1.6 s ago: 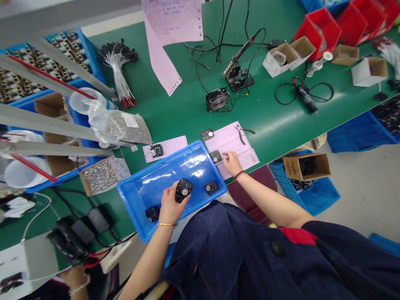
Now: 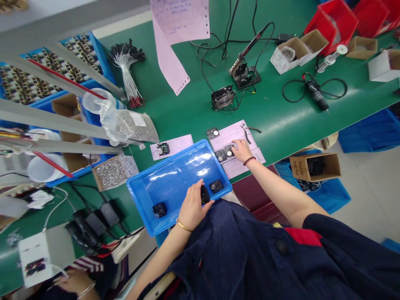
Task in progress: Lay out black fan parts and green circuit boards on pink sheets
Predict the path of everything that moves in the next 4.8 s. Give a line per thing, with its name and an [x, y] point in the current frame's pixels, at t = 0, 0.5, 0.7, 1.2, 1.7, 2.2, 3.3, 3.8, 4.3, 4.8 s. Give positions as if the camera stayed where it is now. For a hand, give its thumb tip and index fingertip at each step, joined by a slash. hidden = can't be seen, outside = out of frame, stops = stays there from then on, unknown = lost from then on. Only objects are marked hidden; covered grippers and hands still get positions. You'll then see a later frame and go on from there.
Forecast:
black fan part: [204, 195] [223, 169] [244, 148] [237, 148] stops
black fan part: [216, 186] [216, 186] [216, 186] [219, 184] [216, 178] [249, 150] [245, 143] stops
black fan part: [159, 209] [159, 209] [159, 209] [159, 209] [159, 209] [159, 209] [162, 205] [188, 197] [239, 172] [242, 164]
left hand: [211, 199]/[204, 179] [213, 192]/[205, 172] [191, 192]/[188, 181] [218, 187]/[216, 183] [217, 183]/[211, 180] [224, 184]/[218, 182] [167, 205]/[156, 205] [193, 193]/[187, 188] [217, 190]/[213, 183] [192, 206]/[189, 199]
right hand: [232, 148]/[231, 142] [225, 171]/[223, 165] [244, 148]/[244, 143] [245, 157]/[244, 152] [230, 181]/[229, 175] [249, 152]/[251, 146] [262, 170]/[260, 165] [219, 204]/[215, 190] [240, 172]/[239, 167] [245, 168]/[245, 161]

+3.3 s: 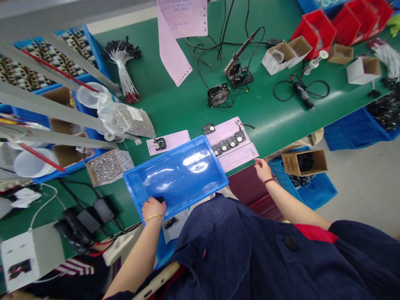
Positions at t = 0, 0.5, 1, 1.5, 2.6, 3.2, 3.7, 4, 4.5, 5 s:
blue plastic tray: [176, 180] [176, 180] [176, 180] [176, 180] [182, 183] [187, 184] stops
black fan part: [159, 201] [185, 190] [234, 165] [237, 159] stops
left hand: [164, 201]/[152, 201] [190, 187]/[184, 182] [213, 182]/[209, 177] [189, 200]/[186, 194] [150, 218]/[147, 213] [166, 149]/[152, 146] [162, 149]/[151, 149] [160, 151]/[147, 151] [137, 187]/[118, 186] [149, 204]/[150, 205]
right hand: [256, 165]/[254, 160] [216, 196]/[211, 183] [235, 167]/[234, 162] [240, 163]/[240, 157] [224, 182]/[221, 179] [225, 184]/[224, 183] [226, 187]/[225, 185] [226, 186]/[226, 185] [224, 179]/[223, 174] [223, 177]/[219, 174]

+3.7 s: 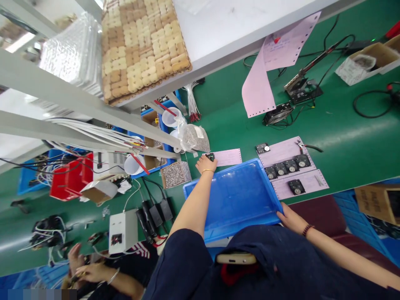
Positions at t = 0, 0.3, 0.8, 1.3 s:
left hand: [213, 160]/[204, 158] [211, 161]/[201, 160] [192, 192]/[179, 188] [198, 209]/[198, 209]
right hand: [276, 211]/[274, 208] [277, 211]/[275, 208] [274, 202]/[272, 195] [273, 199]/[268, 194]

